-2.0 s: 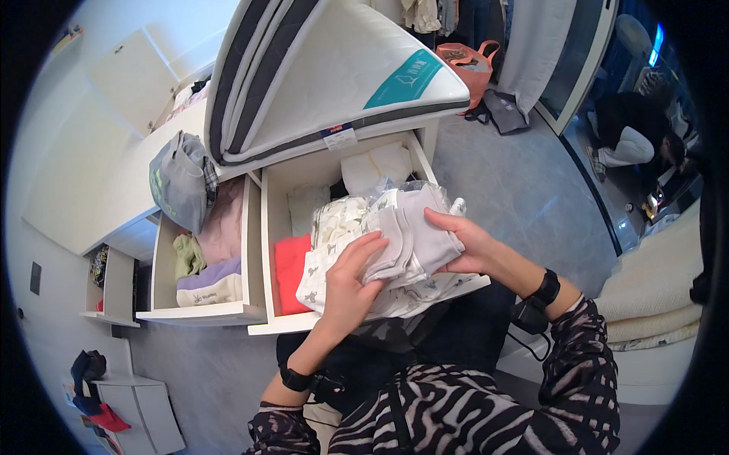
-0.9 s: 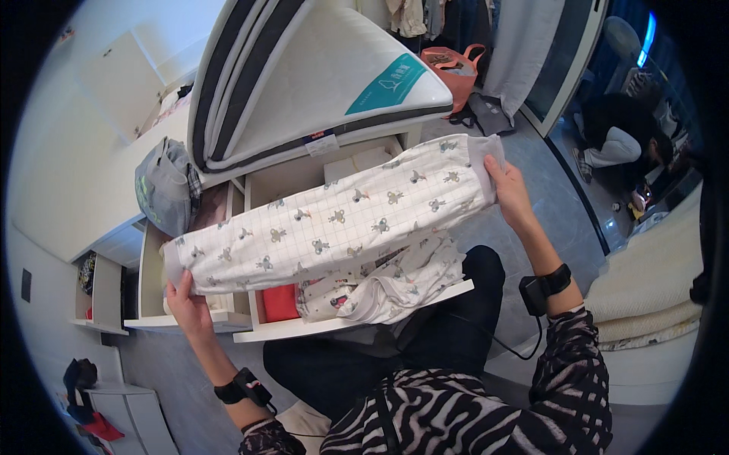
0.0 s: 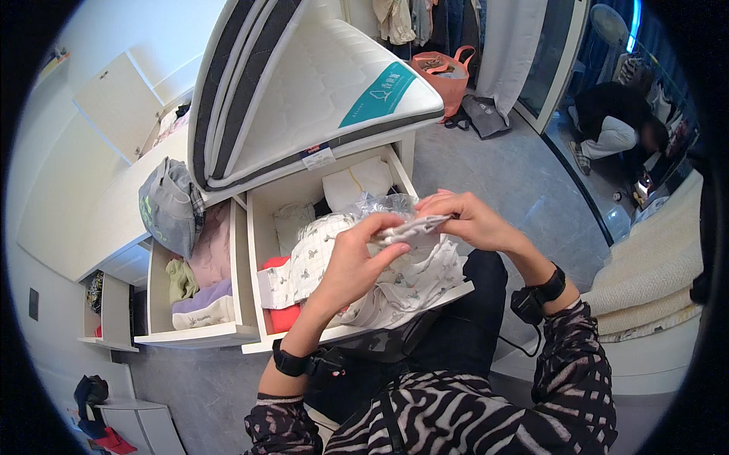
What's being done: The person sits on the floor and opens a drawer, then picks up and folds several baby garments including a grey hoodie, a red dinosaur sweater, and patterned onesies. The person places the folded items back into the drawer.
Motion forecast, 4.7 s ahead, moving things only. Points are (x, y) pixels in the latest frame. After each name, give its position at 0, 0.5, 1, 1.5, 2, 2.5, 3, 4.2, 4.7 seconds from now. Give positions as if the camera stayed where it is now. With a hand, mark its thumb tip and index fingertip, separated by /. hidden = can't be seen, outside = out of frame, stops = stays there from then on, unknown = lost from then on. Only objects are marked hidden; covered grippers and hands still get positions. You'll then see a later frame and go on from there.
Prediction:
white animal-print baby pants with grey waistband: (339, 245) (327, 245) (365, 242) (305, 156) (267, 45) (283, 42) (301, 45) (421, 164) (385, 219)
white animal-print baby top: (416, 284) (416, 284) (416, 284) (416, 284) (416, 284) (416, 284) (416, 284) (413, 290) (446, 264)
left hand: (400, 244)/(399, 226) (376, 213)/(377, 222) (380, 244)/(373, 234) (215, 109)/(223, 99) outside outside outside (365, 300)/(364, 289) (372, 251)/(369, 210)
right hand: (431, 230)/(418, 219) (388, 222)/(390, 218) (399, 227)/(390, 222) (422, 94)/(412, 82) outside outside outside (411, 51)/(394, 22) (352, 190)/(347, 164)

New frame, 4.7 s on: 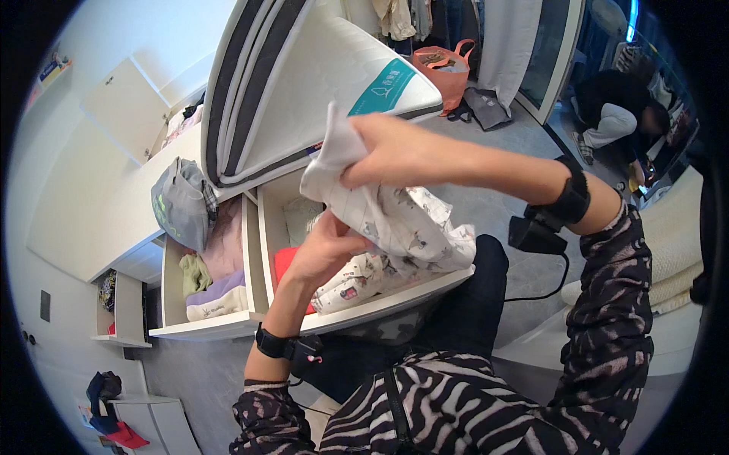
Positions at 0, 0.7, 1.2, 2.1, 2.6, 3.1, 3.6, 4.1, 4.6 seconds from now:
white animal-print baby pants with grey waistband: (382, 205) (305, 165) (336, 164) (253, 266) stops
white animal-print baby top: (439, 245) (383, 227) (333, 282) (282, 294) (267, 305) stops
clear plastic bag: (351, 279) (351, 279) (351, 279) (351, 279) (381, 246) (374, 246) (370, 247) (376, 247) (380, 247)
left hand: (371, 235)/(369, 198) (252, 163)/(282, 150) (385, 232)/(363, 175) (260, 276)/(241, 279) (339, 252)/(317, 254) (317, 261)/(307, 266) (321, 260)/(330, 268) (333, 280)/(330, 279) (328, 281)/(330, 288)
right hand: (352, 180)/(348, 158) (398, 177)/(385, 156) (364, 127)/(340, 114) (403, 174)/(398, 178) (424, 201)/(424, 207) (409, 173)/(407, 190) (401, 229)/(392, 238) (377, 256)/(391, 262) (364, 265)/(371, 276)

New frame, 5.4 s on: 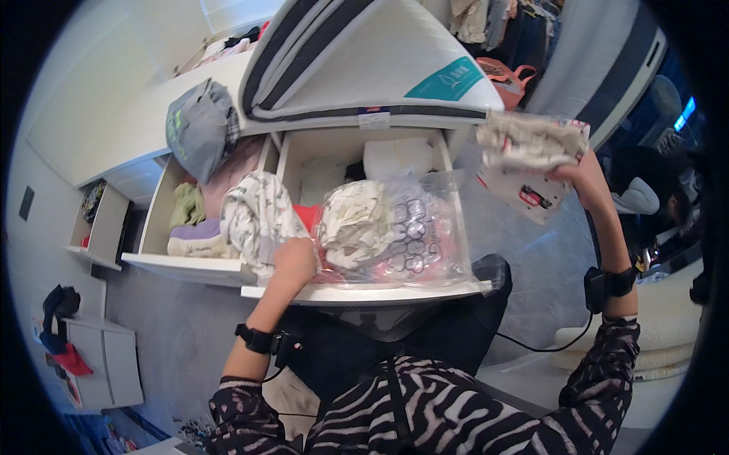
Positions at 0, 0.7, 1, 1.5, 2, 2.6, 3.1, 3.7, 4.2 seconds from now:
white baby pants with red car print: (531, 154) (394, 198) (409, 203) (344, 172) (397, 182) (438, 131) (424, 111) (353, 45) outside
white baby top with red car print: (530, 188) (399, 248) (385, 231) stops
clear plastic bag: (393, 233) (429, 252) stops
left hand: (314, 252)/(310, 243) (380, 236)/(371, 194) (379, 213)/(362, 185) (295, 130)/(337, 126) (312, 143)/(306, 144) (363, 136)/(347, 94) (421, 85)/(407, 39) outside unknown
right hand: (549, 177)/(540, 149) (424, 218)/(424, 191) (427, 188)/(435, 176) (415, 120)/(402, 124) (413, 140)/(393, 150) (446, 100)/(426, 78) (436, 50)/(415, 27) outside unknown

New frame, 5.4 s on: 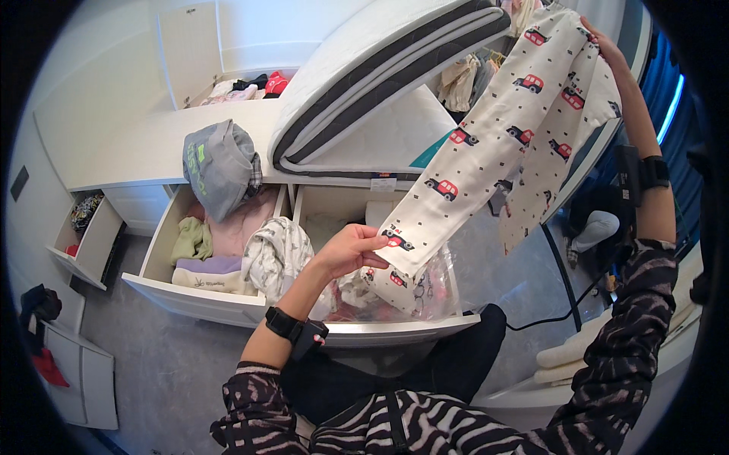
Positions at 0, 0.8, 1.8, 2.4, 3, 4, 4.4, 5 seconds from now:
white baby pants with red car print: (507, 142) (510, 152) (332, 269) (385, 259) stops
white baby top with red car print: (393, 284) (393, 284) (392, 268) (408, 259) (453, 237) (459, 240) (449, 253) (449, 183)
left hand: (385, 238)/(396, 240) (384, 254)/(368, 230) (297, 271)/(282, 248) (398, 269)/(399, 257) (445, 200)/(453, 191) (378, 202)/(390, 211) (374, 213)/(389, 224) (383, 106)/(400, 109)
right hand: (578, 23)/(570, 10) (528, 25)/(509, 31) (415, 250)/(420, 249) (412, 269)/(407, 238) (454, 208)/(434, 149) (505, 225)/(496, 218) (499, 219)/(480, 229) (488, 141)/(462, 142)

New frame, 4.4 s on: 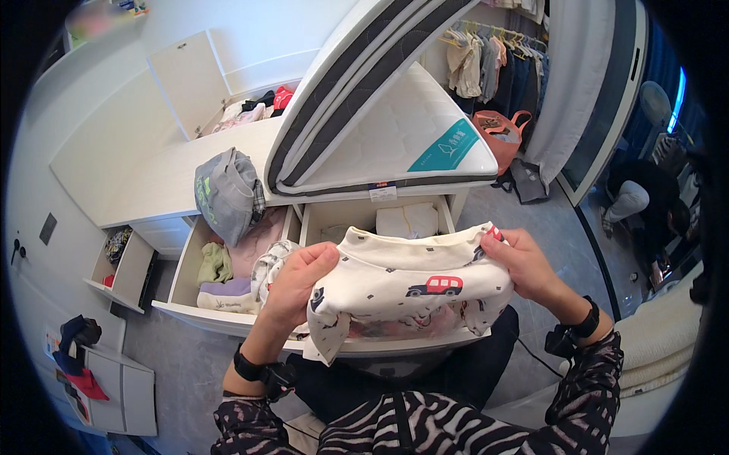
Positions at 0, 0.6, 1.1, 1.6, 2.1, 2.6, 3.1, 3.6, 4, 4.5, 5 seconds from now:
white baby pants with red car print: (273, 271) (273, 271) (301, 294) (306, 288) (255, 236) (269, 288) (185, 351) (236, 398) (254, 434) (286, 437) (258, 428)
white baby top with red car print: (410, 287) (370, 222) (402, 194) (403, 205) (335, 214) (212, 256) (152, 342) (214, 397) (235, 431) (275, 430) (271, 407)
left hand: (331, 248)/(353, 254) (300, 145)/(331, 137) (300, 293)/(258, 255) (299, 299)/(269, 267) (247, 247)/(247, 230) (267, 286)/(257, 269) (143, 356)/(151, 344) (202, 407)/(204, 399) (229, 443)/(233, 434) (264, 454)/(269, 453) (289, 335)/(288, 329)
right hand: (483, 236)/(463, 248) (445, 150)/(420, 154) (430, 126)/(419, 125) (427, 153)/(416, 142) (338, 150)/(325, 165) (250, 254)/(249, 261) (458, 275)/(474, 275) (484, 273)/(493, 262) (483, 263)/(482, 256) (493, 271)/(484, 257) (464, 249)/(450, 241)

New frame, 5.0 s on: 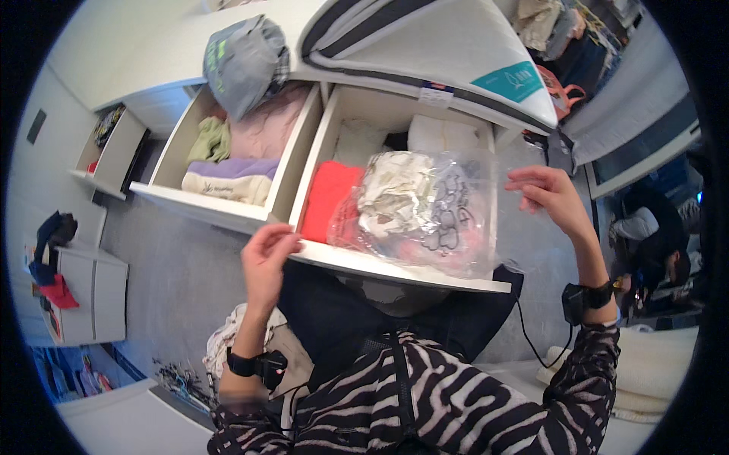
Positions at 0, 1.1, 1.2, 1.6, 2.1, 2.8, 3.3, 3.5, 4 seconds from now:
clear plastic bag: (421, 210) (433, 217) (429, 218) (422, 210) (444, 219) (394, 198) (318, 152) (301, 154) (301, 154)
folded white baby clothes with green trim: (396, 191) (396, 191) (396, 191) (396, 191) (440, 209) (480, 218) (504, 170) (464, 181) (432, 206)
left hand: (290, 237)/(289, 229) (460, 207)/(451, 209) (418, 173)/(414, 175) (374, 187)/(370, 193) (410, 222)/(414, 218) (313, 144)/(317, 145) (255, 141)/(236, 124) (421, 193)/(418, 160) (373, 188)/(403, 179)
right hand: (524, 189)/(511, 175) (499, 228)/(488, 230) (477, 237)/(467, 238) (438, 208)/(432, 219) (460, 223)/(448, 227) (504, 232)/(494, 225) (541, 188)/(519, 180) (504, 191)/(486, 178) (504, 212)/(500, 195)

